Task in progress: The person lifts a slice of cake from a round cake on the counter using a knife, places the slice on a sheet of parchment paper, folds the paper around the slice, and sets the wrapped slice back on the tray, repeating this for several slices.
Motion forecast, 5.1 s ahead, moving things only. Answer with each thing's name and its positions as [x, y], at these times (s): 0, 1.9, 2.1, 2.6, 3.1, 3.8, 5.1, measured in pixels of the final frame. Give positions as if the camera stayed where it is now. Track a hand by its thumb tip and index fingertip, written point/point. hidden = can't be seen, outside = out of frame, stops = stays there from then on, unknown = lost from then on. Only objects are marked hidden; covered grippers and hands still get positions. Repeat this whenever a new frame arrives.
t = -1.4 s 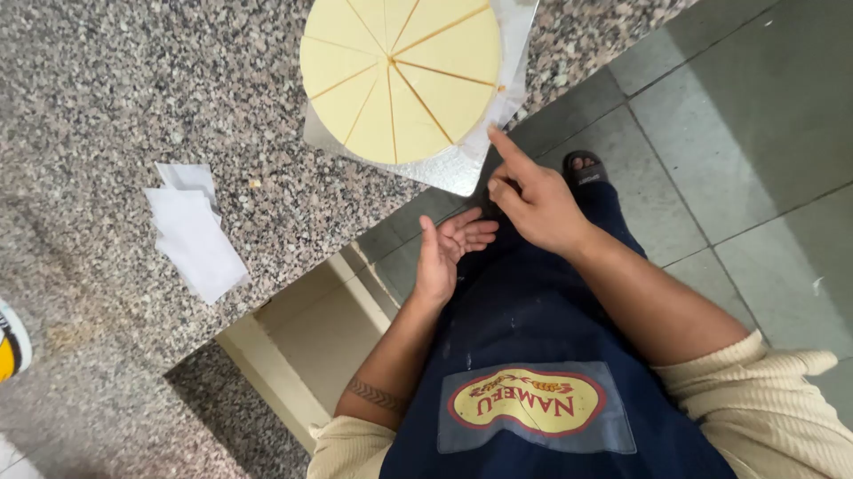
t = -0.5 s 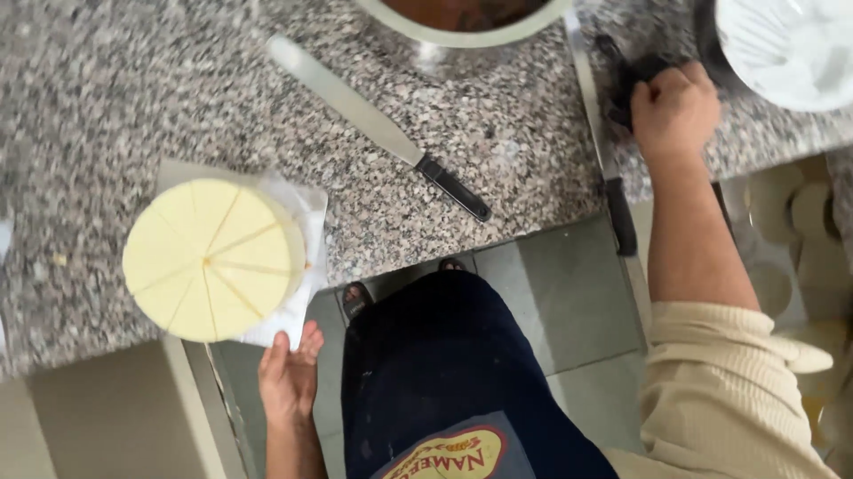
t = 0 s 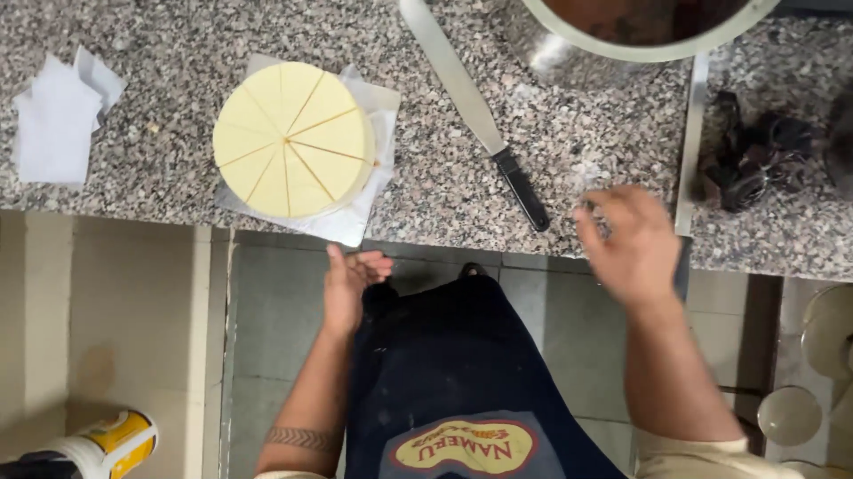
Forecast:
long palette knife with black handle: [477, 117] [612, 347] [564, 344] [375, 178] [446, 303] [451, 280] [432, 256]
square sheet of parchment paper: hidden [116, 198] [122, 236] [213, 336] [209, 329] [224, 331] [235, 322]
left hand: [331, 249]/[377, 256] [139, 243]/[123, 222] [126, 257]/[127, 253] [192, 356]/[210, 319] [178, 322]/[211, 299] [191, 320]/[233, 295] [204, 312]/[244, 289]
right hand: [585, 207]/[599, 193] [581, 338]/[580, 342] [488, 344]/[491, 355] [228, 339]/[258, 325] [392, 366]/[402, 329] [410, 336]/[407, 306] [389, 306]/[383, 279]

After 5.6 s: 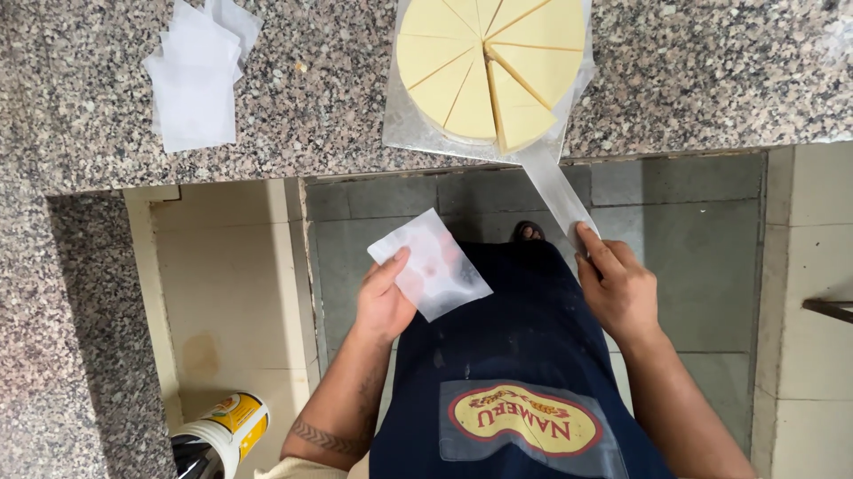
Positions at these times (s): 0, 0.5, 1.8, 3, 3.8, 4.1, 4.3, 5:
long palette knife with black handle: [568, 210] [579, 237] [589, 302] [493, 275] [460, 270] [455, 272] stops
square sheet of parchment paper: [431, 265] [465, 245] [497, 224] [370, 218] [350, 212] [351, 218] [350, 218] [334, 218]
wedge slice of yellow cake: [516, 109] [521, 142] [524, 229] [381, 225] [348, 219] [343, 221] [342, 220] [335, 223]
left hand: [402, 252]/[427, 232] [448, 233]/[465, 220] [474, 198]/[514, 184] [326, 216]/[375, 171] [331, 220]/[360, 192] [334, 226]/[358, 200] [334, 226]/[357, 199] [306, 224]/[340, 184]
right hand: [579, 257]/[581, 225] [587, 277]/[588, 247] [603, 338]/[598, 311] [515, 309]/[499, 286] [484, 301]/[467, 278] [480, 304]/[463, 279] stops

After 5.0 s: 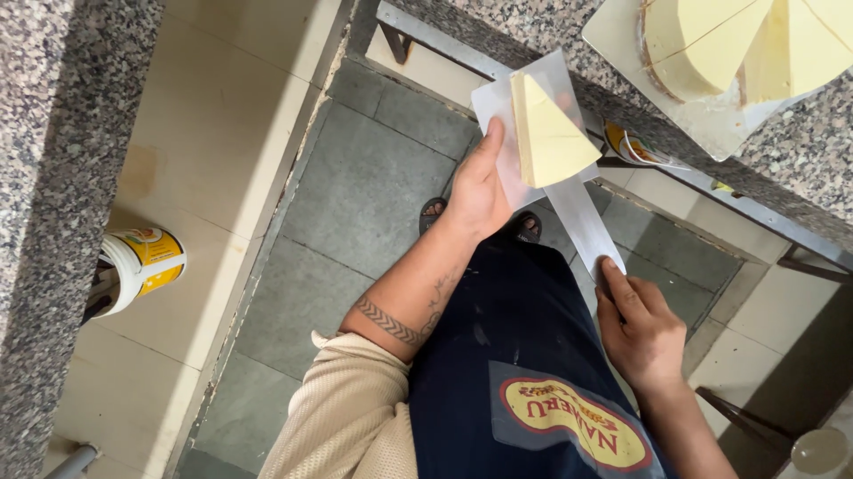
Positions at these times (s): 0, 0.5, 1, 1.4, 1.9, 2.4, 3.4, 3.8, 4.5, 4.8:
long palette knife with black handle: [594, 246] [590, 246] [588, 241] [594, 245] [615, 283] [644, 297] [654, 219] [662, 220] [663, 241] [654, 272]
square sheet of parchment paper: [520, 130] [520, 137] [516, 147] [519, 153] [502, 133] [453, 167] [465, 181] [469, 182] stops
wedge slice of yellow cake: [550, 137] [536, 141] [522, 139] [524, 140] [507, 132] [440, 165] [453, 178] [456, 178] stops
left hand: [493, 118]/[547, 98] [483, 115]/[542, 93] [480, 122]/[524, 100] [484, 125]/[528, 107] [465, 115]/[508, 92] [414, 145]/[445, 120] [431, 157]/[460, 131] [432, 155]/[466, 129] stops
right hand: [599, 292]/[606, 261] [597, 289]/[600, 259] [600, 289]/[597, 253] [605, 292]/[600, 254] [632, 330]/[629, 295] [638, 338]/[647, 303] [647, 236]/[655, 204] [655, 237]/[665, 205] [656, 256]/[664, 225] [650, 284]/[656, 252]

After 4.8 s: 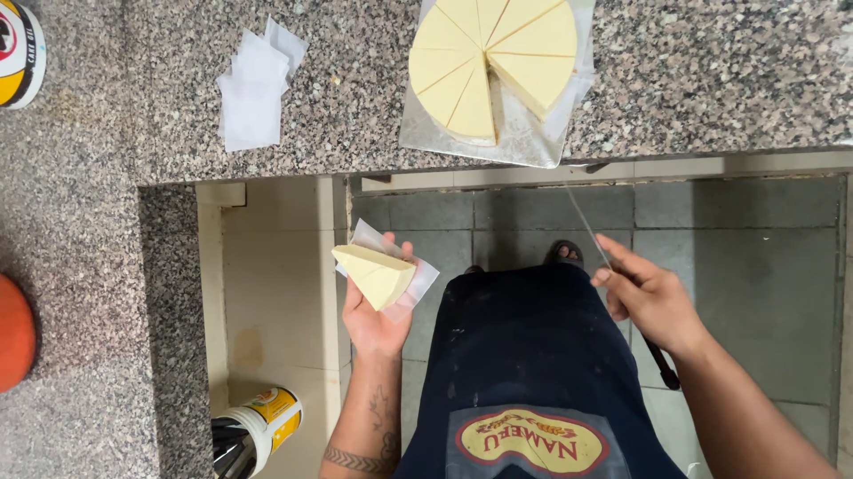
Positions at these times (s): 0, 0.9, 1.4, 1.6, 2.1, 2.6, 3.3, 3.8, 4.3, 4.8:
long palette knife with black handle: [605, 259] [578, 215] [606, 238] [611, 263] [707, 129] hidden hidden hidden hidden hidden
square sheet of parchment paper: [389, 271] [392, 276] [392, 272] [396, 270] [412, 276] [438, 277] [469, 287] [469, 271] [469, 264] [486, 287]
wedge slice of yellow cake: [377, 275] [380, 280] [380, 276] [386, 274] [400, 281] [442, 288] [489, 299] [489, 285] [489, 278] [504, 273]
left hand: [349, 270]/[366, 237] [352, 273]/[370, 241] [353, 270]/[368, 238] [357, 268]/[374, 235] [370, 273]/[394, 241] [371, 265]/[442, 236] [422, 249]/[491, 236] [430, 229]/[498, 228] [419, 236]/[491, 245] [429, 309]/[471, 230]
right hand: [604, 274]/[599, 239] [575, 228]/[571, 194] [609, 258]/[603, 226] [610, 275]/[603, 241] [712, 200]/[727, 168] [707, 140]/[706, 151] [514, 282]/[499, 287] [507, 271]/[487, 262] [514, 264]/[493, 254] [535, 264]/[515, 256]

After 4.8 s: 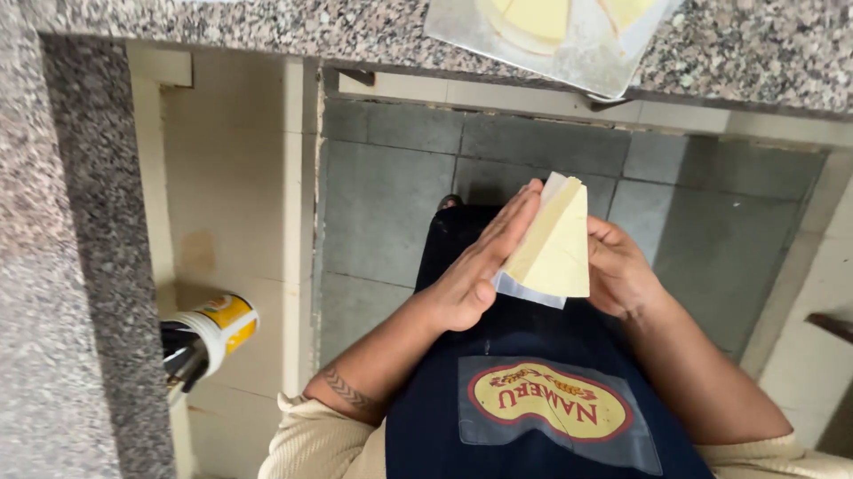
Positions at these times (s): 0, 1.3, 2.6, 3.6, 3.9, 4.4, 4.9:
square sheet of parchment paper: [530, 259] [536, 290] [573, 231] [568, 204] [565, 200] [571, 192] [571, 186]
wedge slice of yellow cake: [554, 247] [547, 260] [600, 203] [579, 195] [577, 188] [579, 175] [576, 163]
left hand: [487, 291]/[533, 194] [485, 238]/[572, 209] [514, 209]/[578, 168] [513, 157]/[574, 137] [515, 151]/[577, 130] [513, 154]/[573, 137] [509, 169]/[556, 154]
right hand: [579, 237]/[554, 223] [573, 269]/[558, 244] [613, 204]/[591, 178] [600, 171]/[573, 167] [597, 165]/[577, 161] [601, 156]/[581, 155] [598, 148]/[582, 146]

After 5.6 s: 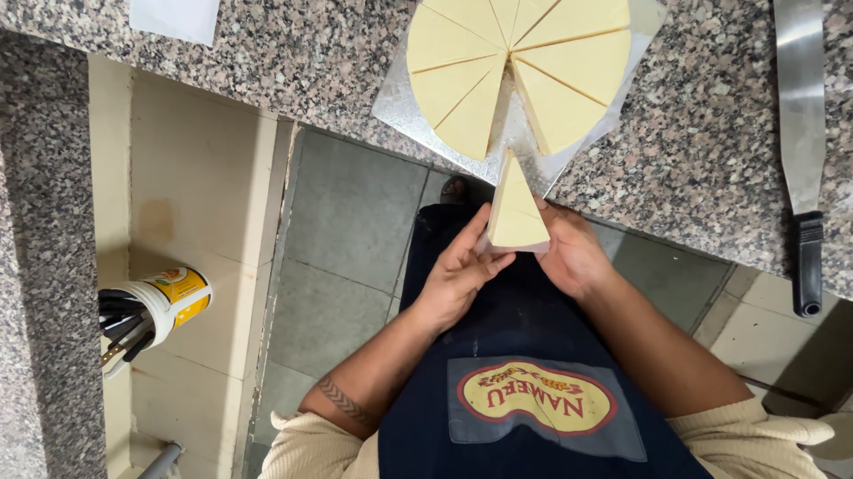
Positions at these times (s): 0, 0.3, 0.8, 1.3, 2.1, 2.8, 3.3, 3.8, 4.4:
round yellow cake on a silver board: [514, 60] [514, 60] [514, 60] [514, 60] [514, 60] [514, 60] [514, 60] [533, 64] [526, 17]
square sheet of parchment paper: [512, 233] [511, 225] [512, 209] [516, 191] [527, 178] [532, 161] stops
wedge slice of yellow cake: [516, 210] [514, 200] [514, 181] [521, 164] [539, 148] [542, 114] [542, 107] [525, 122] [550, 83]
left hand: [494, 268]/[489, 207] [493, 249]/[492, 196] [495, 230]/[501, 183] [490, 216]/[500, 176] [505, 211]/[522, 182] [502, 212]/[518, 182] [492, 208]/[504, 180] [389, 80]/[374, 76] [409, 111]/[392, 122]
right hand: [542, 207]/[519, 197] [547, 203]/[516, 196] [573, 188]/[518, 194] [578, 248]/[547, 236] [561, 228]/[530, 192] [554, 203]/[530, 159] [562, 202]/[534, 167] [739, 47]/[737, 45] outside

